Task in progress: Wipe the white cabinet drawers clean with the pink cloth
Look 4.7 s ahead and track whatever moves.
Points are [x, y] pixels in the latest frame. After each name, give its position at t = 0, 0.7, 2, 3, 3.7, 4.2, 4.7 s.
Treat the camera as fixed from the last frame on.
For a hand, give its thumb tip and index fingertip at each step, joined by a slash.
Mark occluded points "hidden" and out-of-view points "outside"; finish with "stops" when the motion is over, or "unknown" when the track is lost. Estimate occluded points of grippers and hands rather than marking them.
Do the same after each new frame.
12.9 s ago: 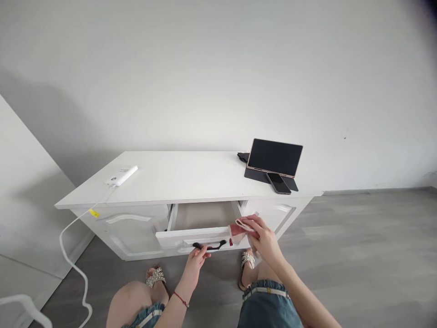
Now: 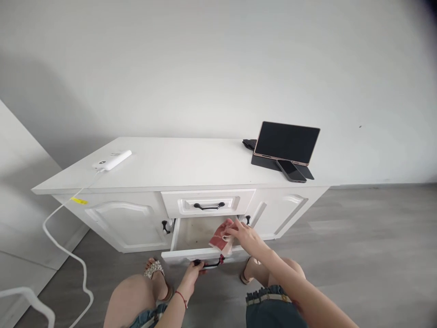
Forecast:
pink patterned cloth: [223, 238] [193, 245] hidden [198, 250] [243, 247] [240, 262] [227, 261]
white drawer with black handle: [204, 258] hidden [208, 249] [208, 247] [207, 248] [207, 233] [207, 224]
right hand: [237, 234]/[225, 231] [192, 255]/[186, 247] unknown

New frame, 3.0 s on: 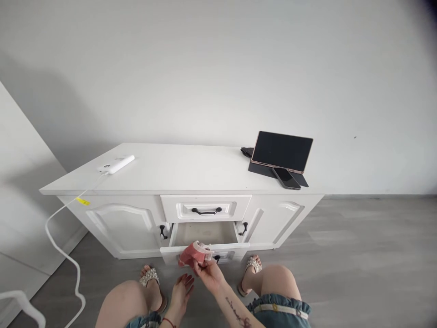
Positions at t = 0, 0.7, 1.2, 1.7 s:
pink patterned cloth: [195, 255] [240, 253] [236, 268] [223, 268]
white drawer with black handle: [205, 252] [204, 254] [205, 239] [204, 230]
left hand: [187, 277]/[186, 274] [202, 259]/[199, 259] [203, 246]/[199, 245] [202, 235]/[198, 235]
right hand: [201, 258]/[205, 257] [247, 253]/[249, 250] [240, 261]/[239, 260] [229, 264]/[225, 259]

